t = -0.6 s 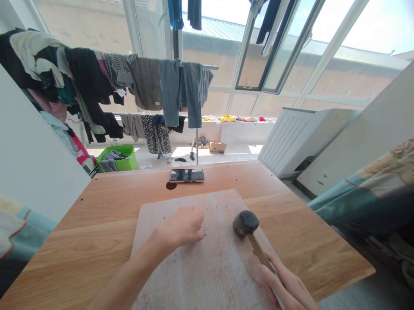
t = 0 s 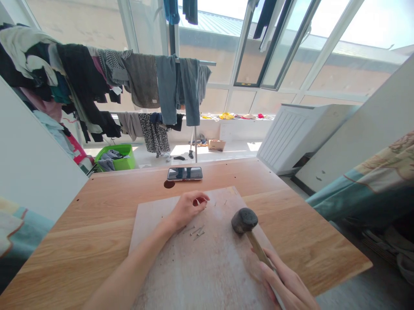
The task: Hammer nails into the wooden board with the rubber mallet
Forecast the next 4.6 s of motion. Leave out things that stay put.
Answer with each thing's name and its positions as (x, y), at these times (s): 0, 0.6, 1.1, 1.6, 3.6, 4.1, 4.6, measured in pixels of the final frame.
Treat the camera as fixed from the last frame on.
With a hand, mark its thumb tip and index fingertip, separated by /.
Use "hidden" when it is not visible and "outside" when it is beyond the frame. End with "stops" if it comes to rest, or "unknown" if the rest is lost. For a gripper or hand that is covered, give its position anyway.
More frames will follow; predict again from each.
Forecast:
rubber mallet: (258, 250) (258, 250) (257, 244) (228, 228) (247, 245) (223, 234) (215, 233)
left hand: (206, 203)/(209, 204) (204, 206)/(209, 207) (205, 206)/(208, 203) (204, 207)/(209, 202) (196, 207)/(195, 208) (195, 207)/(197, 199) (193, 208)/(199, 194)
right hand: (261, 273)/(254, 255) (259, 275)/(252, 254) (256, 253)/(247, 242) (223, 229)/(221, 232) (251, 254)/(247, 244) (218, 236)/(213, 232) (210, 235)/(207, 229)

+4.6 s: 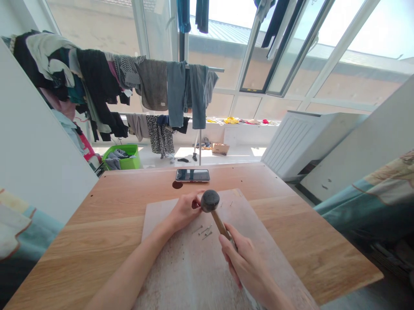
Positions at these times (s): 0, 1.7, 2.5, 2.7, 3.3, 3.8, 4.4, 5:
rubber mallet: (224, 233) hidden (225, 231) (219, 229) (217, 232) (228, 236) (245, 250) (246, 250)
small metal nail: hidden hidden hidden hidden hidden (203, 232) (200, 230) (189, 217)
left hand: (201, 208)/(207, 195) (196, 207)/(198, 206) (195, 210)/(199, 202) (194, 211)/(197, 207) (192, 210)/(196, 207) (196, 214)/(193, 207) (192, 230)/(194, 232) (181, 222)/(183, 226)

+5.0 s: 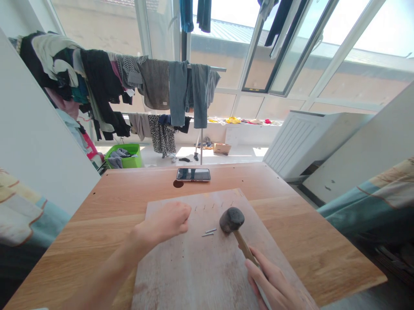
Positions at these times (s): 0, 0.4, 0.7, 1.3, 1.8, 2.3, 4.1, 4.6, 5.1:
rubber mallet: (246, 250) (246, 250) (245, 250) (233, 240) (208, 233) (209, 233) hidden hidden (237, 248)
small metal nail: (211, 231) (211, 231) (211, 231) (211, 231) hidden hidden (192, 219) (181, 208) (181, 211)
left hand: (182, 221)/(183, 225) (178, 213)/(181, 218) (184, 210)/(187, 215) (187, 211)/(190, 207) (184, 212)/(186, 211) (184, 212)/(185, 212) (186, 223)/(194, 225) (179, 210)/(183, 207) (178, 212)/(182, 207)
right hand: (248, 265)/(242, 256) (249, 264)/(243, 260) (251, 261)/(245, 252) (230, 245)/(225, 243) (202, 235)/(201, 238) (203, 236)/(203, 243) unknown

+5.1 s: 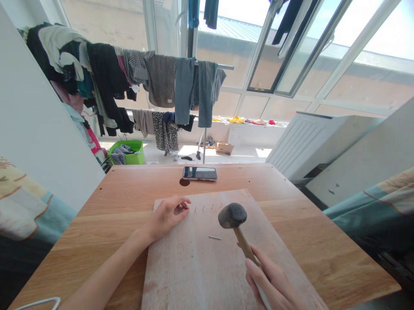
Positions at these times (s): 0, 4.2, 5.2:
rubber mallet: (247, 250) hidden (197, 238)
small metal nail: (215, 238) (179, 211) (178, 215)
left hand: (186, 211)/(190, 206) (176, 213)/(180, 209) (171, 215)/(174, 216)

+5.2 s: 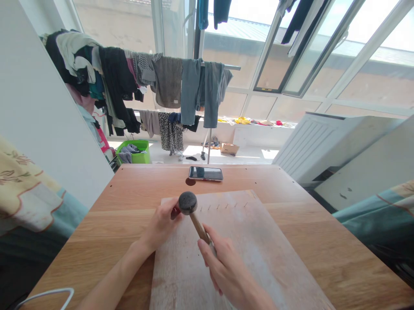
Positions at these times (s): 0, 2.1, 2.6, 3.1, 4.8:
rubber mallet: (203, 236) (260, 253) stops
pale wooden board: (224, 257) (295, 253) (319, 252) (295, 254) (235, 248)
small metal nail: (185, 213) (244, 202) (244, 202) (244, 202) hidden
left hand: (178, 213)/(181, 213) (254, 297)/(256, 265) (292, 270)/(286, 245) (243, 257)/(248, 253) (204, 202)/(204, 198)
right hand: (198, 239)/(194, 232) (353, 256)/(342, 244) (384, 256)/(380, 254) (370, 267)/(362, 265) (239, 200)/(236, 194)

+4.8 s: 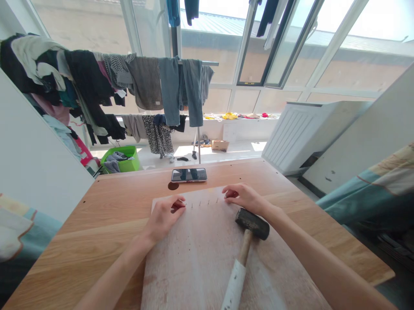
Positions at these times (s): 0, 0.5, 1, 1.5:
left hand: (184, 207)/(186, 203) (191, 206)/(191, 202) (196, 203)/(195, 198) (201, 202)/(203, 198)
right hand: (223, 199)/(220, 193) (217, 199)/(214, 192) (213, 199)/(211, 195) (203, 201)/(202, 196)

